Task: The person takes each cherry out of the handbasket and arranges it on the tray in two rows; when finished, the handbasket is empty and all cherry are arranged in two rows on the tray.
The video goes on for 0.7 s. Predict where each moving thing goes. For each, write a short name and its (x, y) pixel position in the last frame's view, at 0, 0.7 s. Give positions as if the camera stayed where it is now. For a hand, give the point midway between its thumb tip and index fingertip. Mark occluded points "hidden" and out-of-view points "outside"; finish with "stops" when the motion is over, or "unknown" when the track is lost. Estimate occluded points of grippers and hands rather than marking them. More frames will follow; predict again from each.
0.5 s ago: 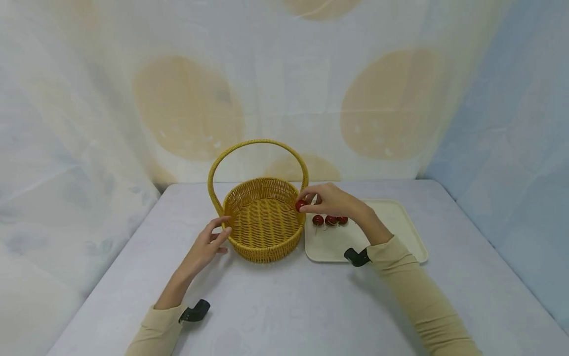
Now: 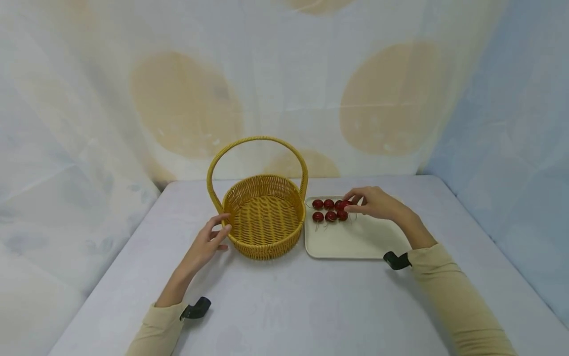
dark red cherry: (349, 206) (354, 217)
right hand: (345, 206) (354, 216)

